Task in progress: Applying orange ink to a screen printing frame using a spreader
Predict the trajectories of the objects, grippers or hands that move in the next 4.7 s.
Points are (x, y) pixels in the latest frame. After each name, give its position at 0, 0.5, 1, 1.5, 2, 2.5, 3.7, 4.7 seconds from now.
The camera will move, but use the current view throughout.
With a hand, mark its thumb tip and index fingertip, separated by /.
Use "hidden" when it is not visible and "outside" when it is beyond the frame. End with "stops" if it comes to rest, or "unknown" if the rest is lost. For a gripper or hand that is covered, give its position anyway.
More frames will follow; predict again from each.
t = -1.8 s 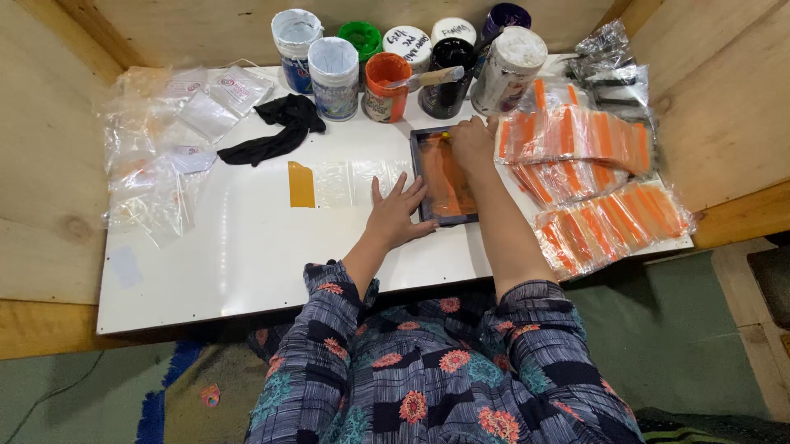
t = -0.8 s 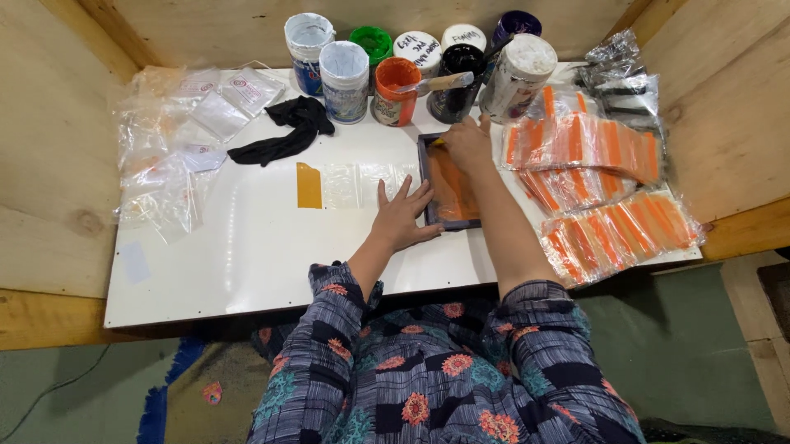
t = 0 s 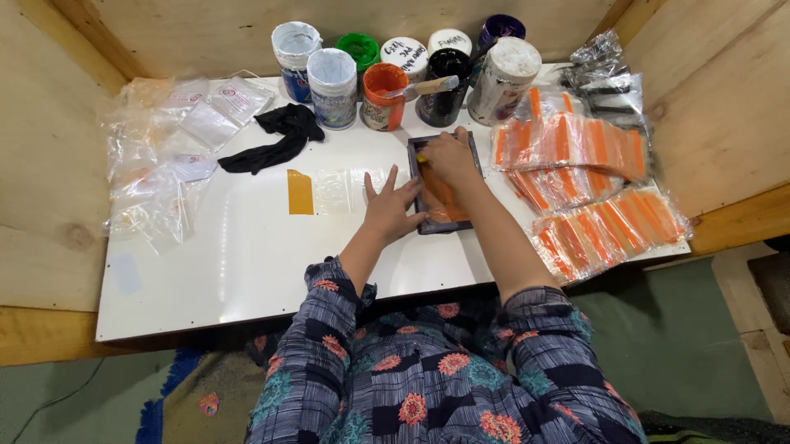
yellow plastic ink spreader: (422, 158) (426, 151) (424, 162) (423, 163) (435, 211) (457, 145) (467, 209) (432, 152)
right hand: (428, 154)/(429, 156) (437, 148)/(437, 153) (431, 157)/(429, 163) (423, 156)/(429, 169) (431, 214)/(440, 210) (458, 146)/(461, 146) (478, 208)/(479, 212) (444, 147)/(442, 153)

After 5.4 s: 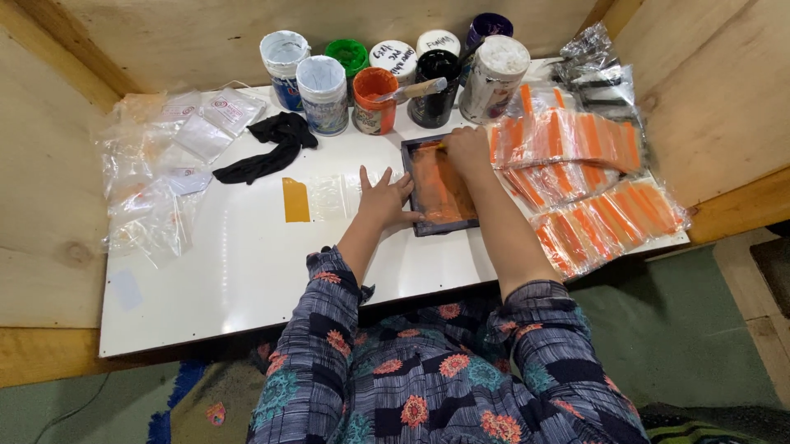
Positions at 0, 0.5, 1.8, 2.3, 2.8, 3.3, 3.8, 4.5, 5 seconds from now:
yellow plastic ink spreader: (443, 147) (444, 146) (417, 145) (418, 162) (417, 149) (425, 198) (438, 220) (441, 195) (459, 215)
right hand: (450, 143)/(450, 146) (450, 138)/(450, 143) (423, 146)/(424, 141) (416, 167)/(420, 165) (423, 148)/(426, 152) (430, 203)/(430, 198) (443, 225)/(435, 221) (445, 205)/(443, 197) (460, 222)/(464, 217)

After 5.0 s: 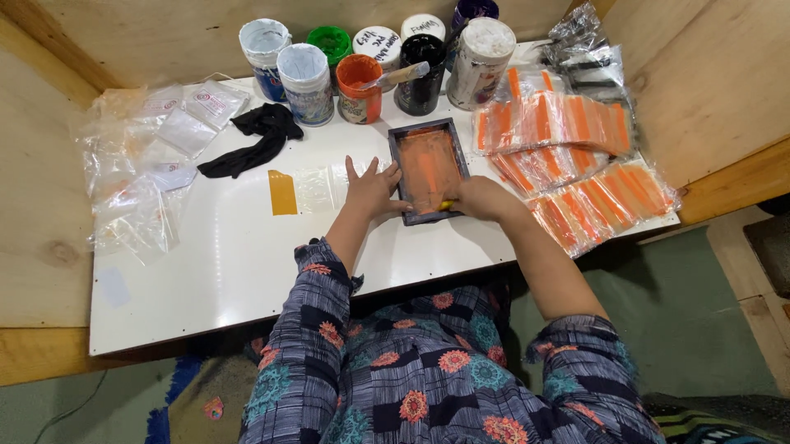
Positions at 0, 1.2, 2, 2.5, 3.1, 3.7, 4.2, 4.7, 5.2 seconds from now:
yellow plastic ink spreader: (447, 203) (457, 200) (431, 153) (437, 190) (413, 155) (421, 166) (401, 151) (417, 204) (432, 173)
right hand: (448, 210)/(452, 205) (462, 205)/(457, 200) (436, 155)/(435, 151) (440, 192)/(445, 188) (411, 157)/(408, 158) (427, 171)/(424, 164) (405, 149)/(404, 152) (426, 205)/(424, 206) (440, 177)/(433, 172)

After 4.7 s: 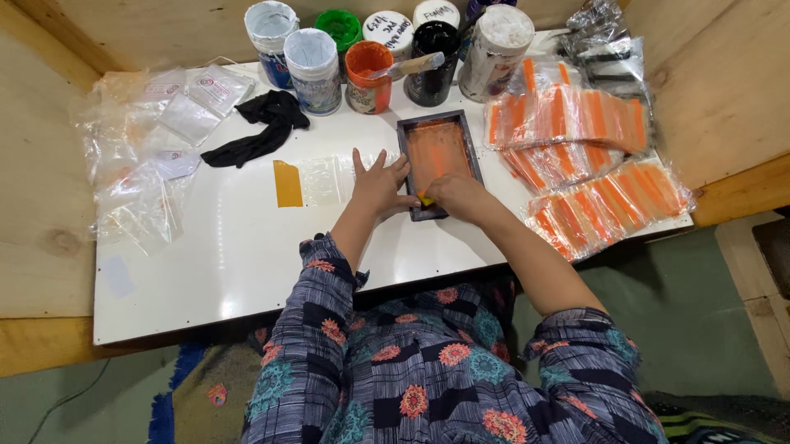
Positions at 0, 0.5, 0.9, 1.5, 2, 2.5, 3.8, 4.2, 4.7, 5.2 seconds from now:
yellow plastic ink spreader: (426, 199) (442, 167) (450, 201) (451, 199) (443, 189) (429, 171) (432, 203) (429, 194) (422, 163) (422, 190)
right hand: (435, 200)/(432, 200) (450, 171)/(444, 166) (455, 205)/(451, 201) (462, 201)/(451, 198) (456, 190)/(444, 191) (432, 177)/(434, 171) (442, 207)/(432, 203) (430, 193)/(425, 184) (424, 163)/(421, 153) (431, 195)/(428, 191)

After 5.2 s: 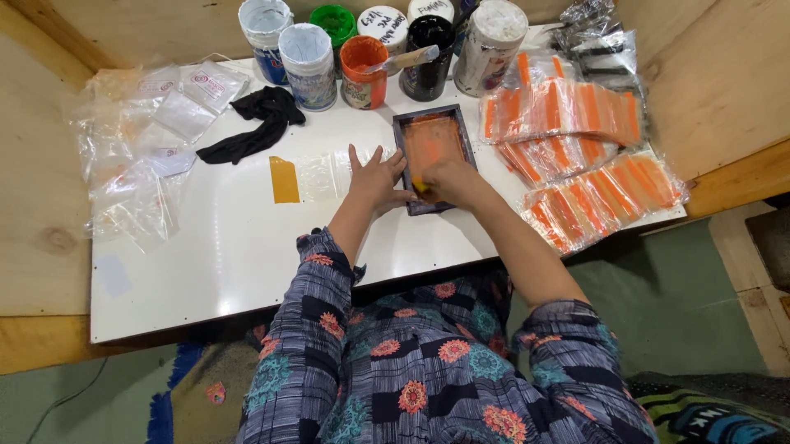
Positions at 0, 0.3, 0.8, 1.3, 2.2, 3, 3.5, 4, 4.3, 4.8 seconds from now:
yellow plastic ink spreader: (420, 185) (436, 191) (420, 142) (438, 196) (428, 170) (444, 116) (444, 138) (458, 179) (449, 136) (453, 192)
right hand: (429, 190)/(425, 186) (438, 195)/(433, 189) (421, 141)/(419, 140) (446, 203)/(439, 197) (432, 178)/(432, 168) (449, 125)/(446, 114) (461, 142)/(457, 141) (471, 183)/(469, 178) (456, 141)/(456, 132) (469, 199)/(465, 197)

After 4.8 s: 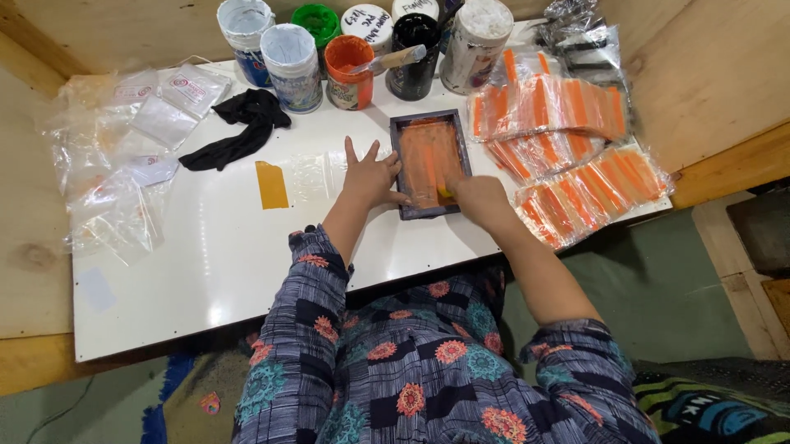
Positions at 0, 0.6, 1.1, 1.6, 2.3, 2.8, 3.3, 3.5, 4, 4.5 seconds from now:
yellow plastic ink spreader: (446, 192) (468, 165) (416, 129) (408, 131) (406, 132) (440, 128) (422, 133) (416, 135) (405, 143) (444, 143)
left hand: (410, 202)/(400, 165) (412, 198)/(399, 173) (427, 209)/(402, 151) (420, 221)/(402, 155) stops
right hand: (462, 198)/(457, 197) (473, 164)/(475, 155) (420, 125)/(421, 112) (412, 128)/(412, 116) (417, 125)/(420, 116) (455, 116)/(455, 112) (445, 114)/(447, 109) (420, 128)/(422, 118) (410, 138)/(413, 126) (455, 123)/(456, 119)

